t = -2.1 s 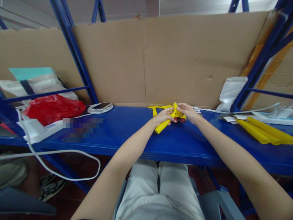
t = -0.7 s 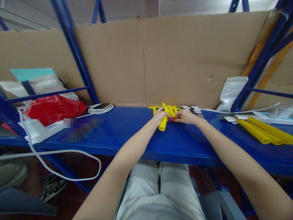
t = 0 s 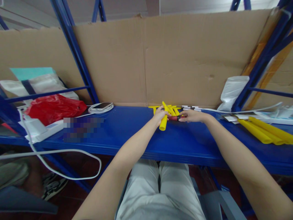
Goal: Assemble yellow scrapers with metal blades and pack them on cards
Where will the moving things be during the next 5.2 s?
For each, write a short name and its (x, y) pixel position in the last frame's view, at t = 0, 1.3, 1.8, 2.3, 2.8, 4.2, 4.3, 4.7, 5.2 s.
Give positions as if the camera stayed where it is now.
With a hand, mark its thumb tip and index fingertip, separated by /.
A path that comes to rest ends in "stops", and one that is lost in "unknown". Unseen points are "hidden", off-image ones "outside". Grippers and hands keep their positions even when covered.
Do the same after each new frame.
red and black screwdriver: (174, 118) (191, 100) (192, 99) (191, 99) (188, 99) (186, 100) (186, 100) (187, 97) (188, 99)
right hand: (177, 121)/(179, 120) (210, 87)/(205, 93) (211, 87)/(205, 93) (210, 87)/(206, 91) (202, 90)/(204, 91) unknown

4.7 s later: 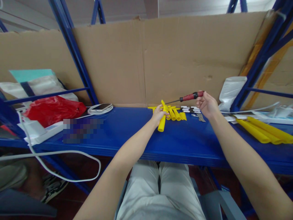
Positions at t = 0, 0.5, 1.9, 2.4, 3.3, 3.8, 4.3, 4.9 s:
right hand: (202, 88)/(200, 93) (203, 88)/(204, 97) (203, 88)/(202, 96) (201, 90)/(202, 96) (204, 88)/(203, 96) (203, 88)/(202, 95) (204, 88)/(204, 98) (197, 92)/(200, 94)

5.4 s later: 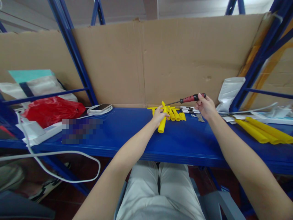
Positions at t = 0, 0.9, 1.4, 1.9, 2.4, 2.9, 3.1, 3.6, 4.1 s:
red and black screwdriver: (186, 100) (187, 100) (188, 101) (188, 106) (180, 112) (173, 123) stops
left hand: (168, 116)/(165, 105) (168, 116)/(165, 105) (169, 117)/(166, 105) (168, 116)/(164, 105) (167, 116)/(163, 105) (168, 116)/(166, 104) (167, 117)/(166, 105) (168, 116)/(168, 106) (168, 117)/(170, 108)
right hand: (196, 92)/(200, 97) (195, 93)/(199, 97) (198, 92)/(202, 98) (197, 93)/(201, 99) (184, 103)/(189, 107) (178, 124)/(183, 124) (179, 125)/(184, 124) (190, 112)/(193, 113) unknown

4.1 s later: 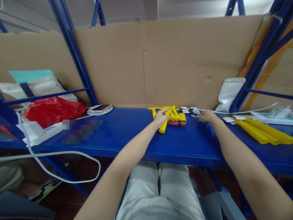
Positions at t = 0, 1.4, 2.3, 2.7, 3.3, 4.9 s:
yellow scraper: (165, 121) (166, 121) (166, 121) (164, 120) (153, 113) (171, 118)
black and white packaging card: hidden hidden hidden (190, 100) (180, 107) (166, 107)
left hand: (168, 118)/(170, 109) (168, 118)/(170, 112) (169, 118)/(167, 110) (167, 116)/(163, 107) (151, 106)/(149, 105) (165, 102)/(168, 101)

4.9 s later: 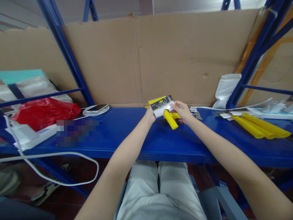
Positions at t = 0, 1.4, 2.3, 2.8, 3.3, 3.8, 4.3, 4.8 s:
yellow scraper: (168, 116) (179, 120) (176, 122) (174, 119) (177, 116) (223, 112) (255, 119) (251, 124)
black and white packaging card: (163, 106) (167, 110) (164, 111) (161, 110) (166, 104) (209, 96) (241, 108) (238, 109)
left hand: (162, 100)/(165, 99) (165, 112)/(163, 106) (162, 109)/(159, 106) (158, 107)/(155, 106) (158, 105)/(156, 104) (161, 108)/(158, 105) stops
right hand: (169, 103)/(171, 106) (174, 108)/(174, 105) (170, 110)/(169, 107) (167, 118)/(163, 115) (173, 114)/(166, 111) (214, 106)/(208, 102) (247, 116)/(240, 114) (240, 115)/(237, 115)

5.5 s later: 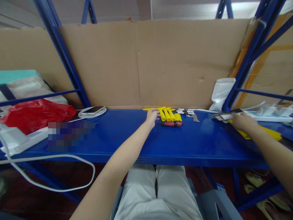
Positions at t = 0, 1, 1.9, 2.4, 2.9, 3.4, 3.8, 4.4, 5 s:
yellow scraper: (162, 114) (162, 114) (162, 113) (159, 115) (157, 116) (156, 114) (161, 113) (173, 114) (159, 119)
metal scraper blade: hidden hidden hidden (195, 117) (195, 117) (195, 116) (197, 106) (188, 105) (173, 110)
left hand: (159, 112)/(158, 108) (159, 112)/(158, 108) (164, 118)/(165, 116) (159, 120)/(159, 116) (160, 118)/(155, 113) (158, 114)/(157, 111) (161, 115)/(161, 110) (169, 119)/(172, 112) (165, 118)/(168, 113)
right hand: (234, 116)/(232, 117) (228, 118)/(233, 114) (190, 107)/(190, 108) (197, 116)/(200, 117) unknown

